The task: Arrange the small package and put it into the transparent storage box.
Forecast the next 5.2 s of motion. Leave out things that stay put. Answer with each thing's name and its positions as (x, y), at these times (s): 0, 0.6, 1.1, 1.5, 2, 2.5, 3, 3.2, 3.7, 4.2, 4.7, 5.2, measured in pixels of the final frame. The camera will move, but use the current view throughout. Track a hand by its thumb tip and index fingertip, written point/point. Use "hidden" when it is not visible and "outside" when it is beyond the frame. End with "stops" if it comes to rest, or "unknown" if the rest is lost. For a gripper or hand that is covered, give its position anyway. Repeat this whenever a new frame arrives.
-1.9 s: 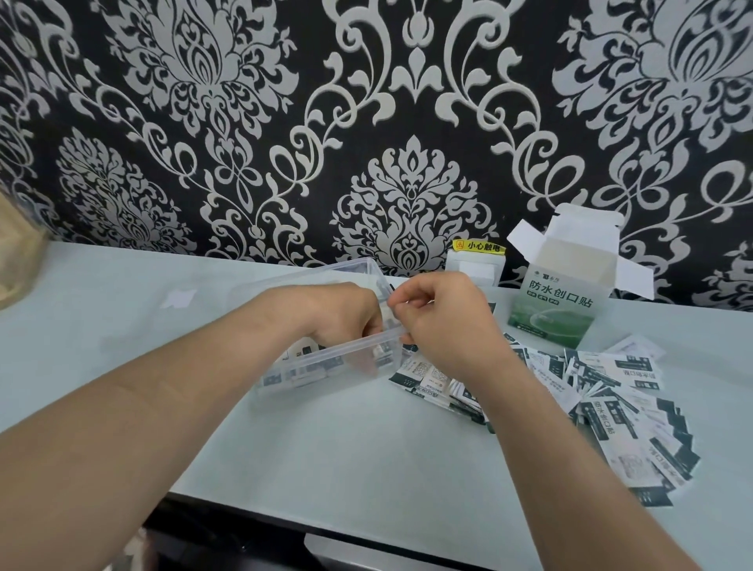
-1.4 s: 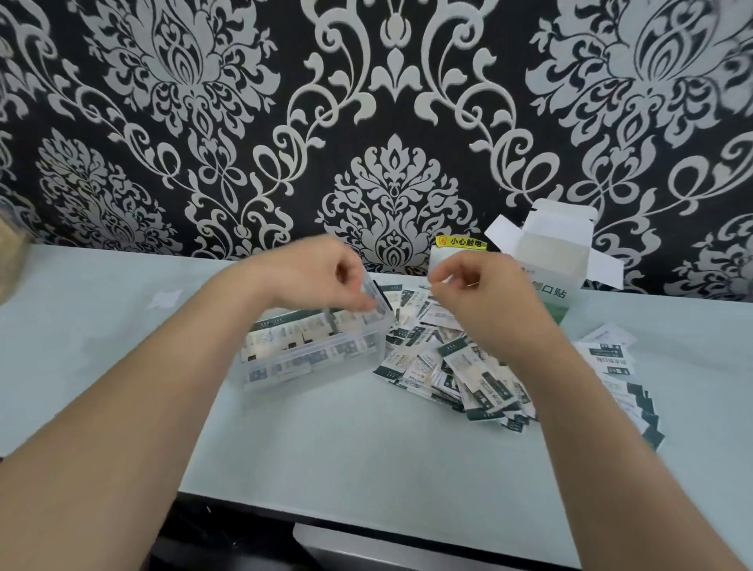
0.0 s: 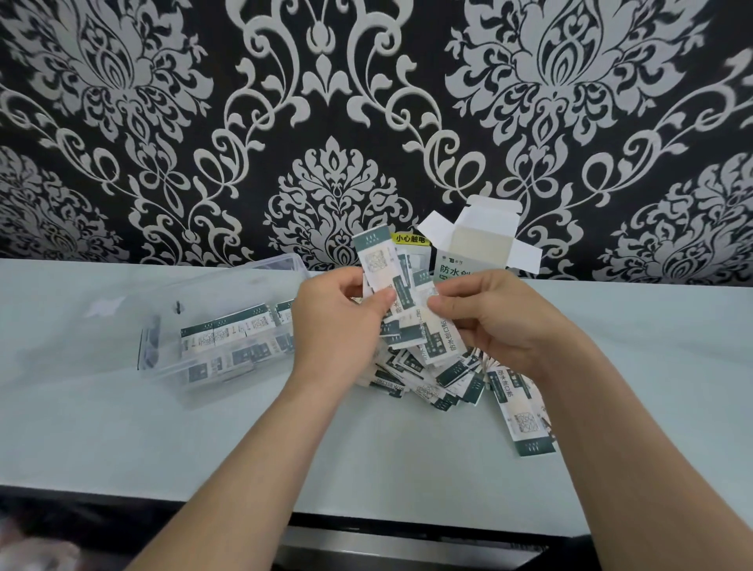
stack of green-and-white bandage packets: (402, 297) (394, 281) (397, 278) (393, 280) (400, 300) (370, 278) (293, 291) (296, 296) (298, 302) (305, 302) (303, 301) (297, 301)
left hand: (393, 289)/(398, 273) (391, 283)/(396, 266) (404, 287)/(407, 269) (409, 306)/(404, 275) (432, 336)/(414, 250) (373, 277)/(374, 265) (298, 287)/(286, 289) (293, 307)/(286, 302) (303, 307)/(287, 303) (298, 328)/(298, 322) (302, 331)/(288, 313) (436, 405)/(444, 360)
right hand: (426, 308)/(414, 302) (421, 277)/(431, 276) (395, 289)/(394, 272) (387, 280)/(367, 288) (387, 307)/(368, 303) (376, 280)/(359, 272) (328, 287)/(327, 271) (317, 295)/(323, 275) (312, 293)/(325, 281) (314, 297)/(318, 294) (363, 278)/(362, 276) (421, 397)/(408, 327)

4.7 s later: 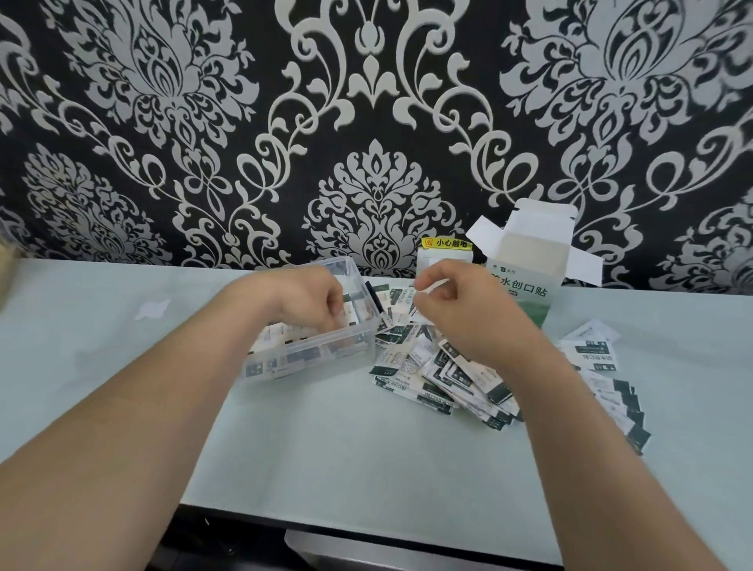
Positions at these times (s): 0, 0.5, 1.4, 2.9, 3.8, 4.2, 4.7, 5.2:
stack of green-and-white bandage packets: hidden (481, 367) (462, 297) (492, 325) (459, 325) (412, 309) (389, 350) (405, 314)
left hand: (345, 340)/(332, 321) (489, 424)/(496, 376) (456, 297)/(466, 304) (432, 306)/(457, 303) (504, 367)/(487, 297) (421, 237)/(426, 270) (369, 254)/(344, 316) (473, 377)/(432, 227)
right hand: (413, 289)/(411, 286) (472, 414)/(455, 339) (482, 326)/(476, 307) (472, 290)/(452, 304) (444, 332)/(482, 352) (414, 269)/(428, 352) (363, 356)/(375, 359) (381, 315)/(369, 307)

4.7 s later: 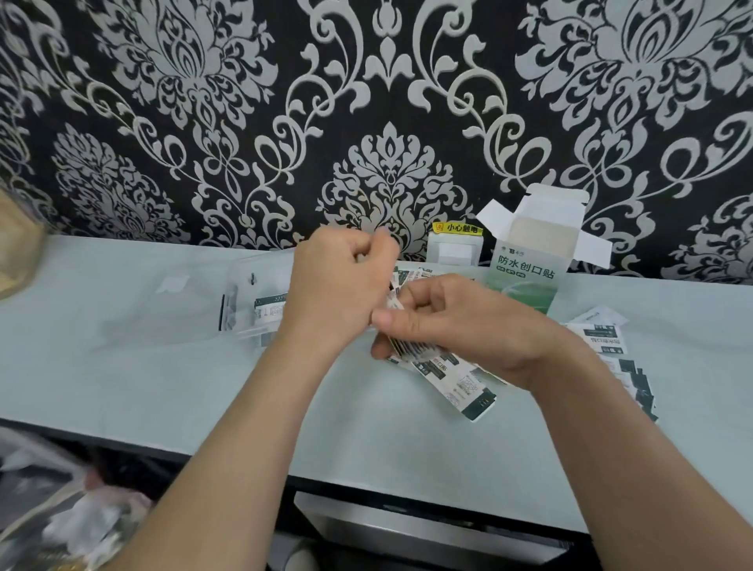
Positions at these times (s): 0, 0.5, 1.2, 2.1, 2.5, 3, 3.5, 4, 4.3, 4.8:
stack of green-and-white bandage packets: (398, 318) (414, 284) (320, 277) (259, 309) (263, 307) stops
stack of green-and-white bandage packets: hidden hidden hidden hidden hidden hidden (465, 335) (470, 289) (453, 280) (474, 299)
left hand: (381, 228)/(356, 286) (476, 340)/(442, 200) (366, 320)/(348, 215) (224, 285)/(247, 270) (239, 250)/(263, 238) (446, 403)/(483, 344) (438, 329)/(465, 331) (445, 283)/(461, 286) (443, 273)/(449, 265) (495, 325)/(483, 251)
right hand: (373, 317)/(384, 328) (391, 285)/(379, 278) (297, 280)/(302, 265) (272, 285)/(265, 281) (336, 239)/(304, 244) (468, 341)/(458, 301) (493, 342)/(476, 310) (491, 298)/(476, 274) (463, 280)/(450, 252) (450, 263)/(453, 273)

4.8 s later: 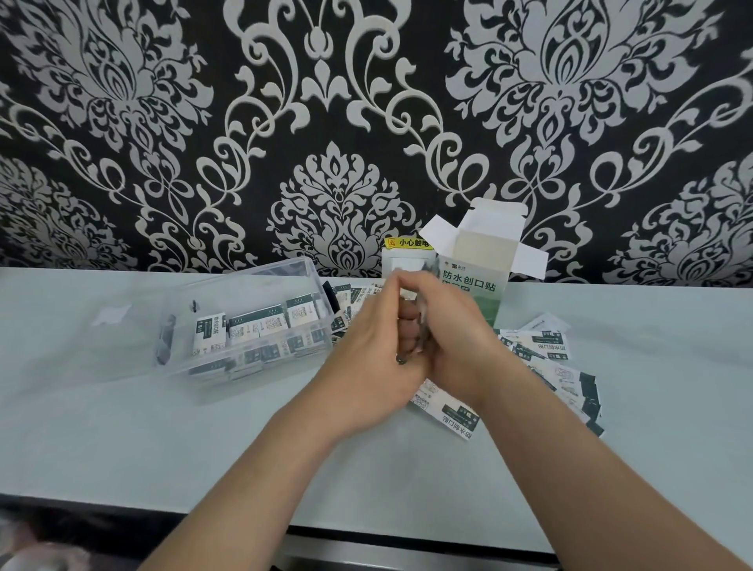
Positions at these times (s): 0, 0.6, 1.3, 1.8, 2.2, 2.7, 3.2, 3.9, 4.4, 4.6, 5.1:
stack of green-and-white bandage packets: (414, 318) (391, 317) (448, 325) (454, 326) (426, 325) (402, 322) (394, 302) (393, 315) (359, 319) (353, 331) (374, 284)
left hand: (434, 343)/(420, 270) (428, 371)/(422, 265) (431, 381)/(443, 381) (454, 406)/(454, 355) (399, 326)/(433, 323) (393, 304)/(408, 253) (378, 269)/(389, 284) (382, 255)/(372, 280) (351, 246)/(340, 293) (334, 264)/(318, 299) (418, 298)/(385, 225)
right hand: (390, 283)/(394, 292) (375, 349)/(367, 342) (430, 317)/(442, 333) (446, 358)/(462, 361) (406, 292)/(405, 339) (384, 280)/(391, 329) (389, 274)/(388, 292) (381, 284)/(364, 298) (351, 298)/(347, 328) (333, 301)/(337, 318) (354, 302)/(352, 297)

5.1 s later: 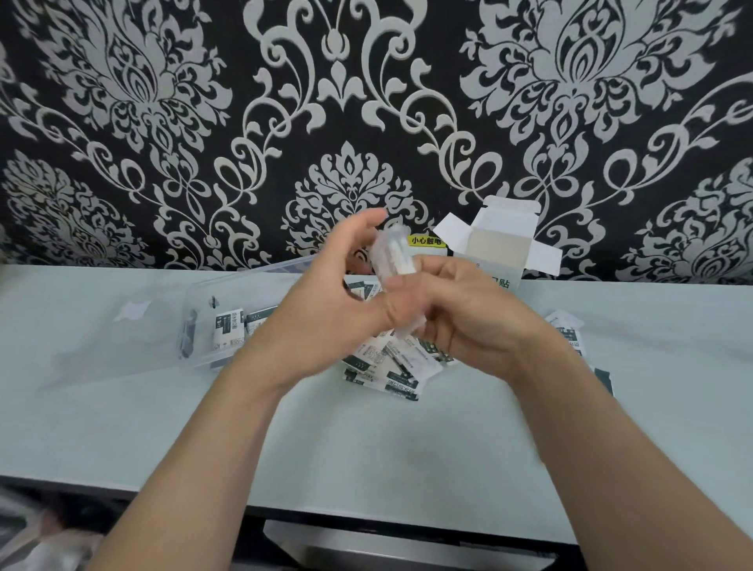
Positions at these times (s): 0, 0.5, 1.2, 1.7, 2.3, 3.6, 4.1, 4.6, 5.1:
stack of green-and-white bandage packets: (397, 278) (398, 308) (309, 259) (247, 316) (244, 325) (257, 322) stops
stack of green-and-white bandage packets: hidden hidden hidden hidden hidden (429, 339) (427, 329) (439, 319) (460, 304)
left hand: (439, 292)/(404, 222) (433, 356)/(432, 266) (229, 273)/(247, 267) (213, 321)/(223, 329) (212, 322)/(221, 321) (436, 357)/(420, 341) (406, 304)/(418, 305) (425, 295)/(432, 294) (436, 328)/(430, 291)
right hand: (375, 296)/(370, 292) (379, 310)/(366, 313) (294, 272)/(318, 277) (254, 330)/(266, 309) (258, 324)/(259, 309) (432, 344)/(427, 325) (442, 343)/(450, 316) (467, 336)/(451, 328) (473, 318)/(461, 317)

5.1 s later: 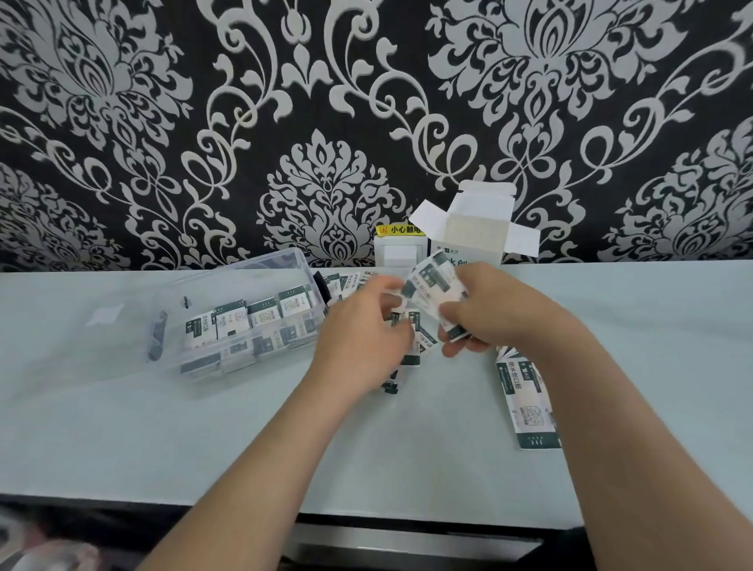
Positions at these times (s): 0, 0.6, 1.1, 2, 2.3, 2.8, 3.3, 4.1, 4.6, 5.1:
stack of green-and-white bandage packets: (435, 292) (435, 288) (428, 266) (391, 304) (385, 293) (345, 291) (304, 336) (263, 310) (234, 302) (240, 314)
left hand: (412, 317)/(406, 280) (405, 322)/(405, 336) (348, 252)/(367, 228) (432, 351)/(424, 263) (430, 324)/(398, 261) (310, 225)/(315, 278) (276, 231)/(278, 301) (311, 343)/(298, 270) (220, 311)/(237, 323) (218, 315)/(233, 336)
right hand: (450, 305)/(436, 306) (443, 303)/(420, 301) (432, 264)/(413, 267) (369, 317)/(352, 317) (378, 260)/(356, 281) (332, 278)/(325, 283) (267, 347)/(298, 336) (245, 315)/(247, 310) (233, 310)/(248, 290) (241, 326)/(253, 305)

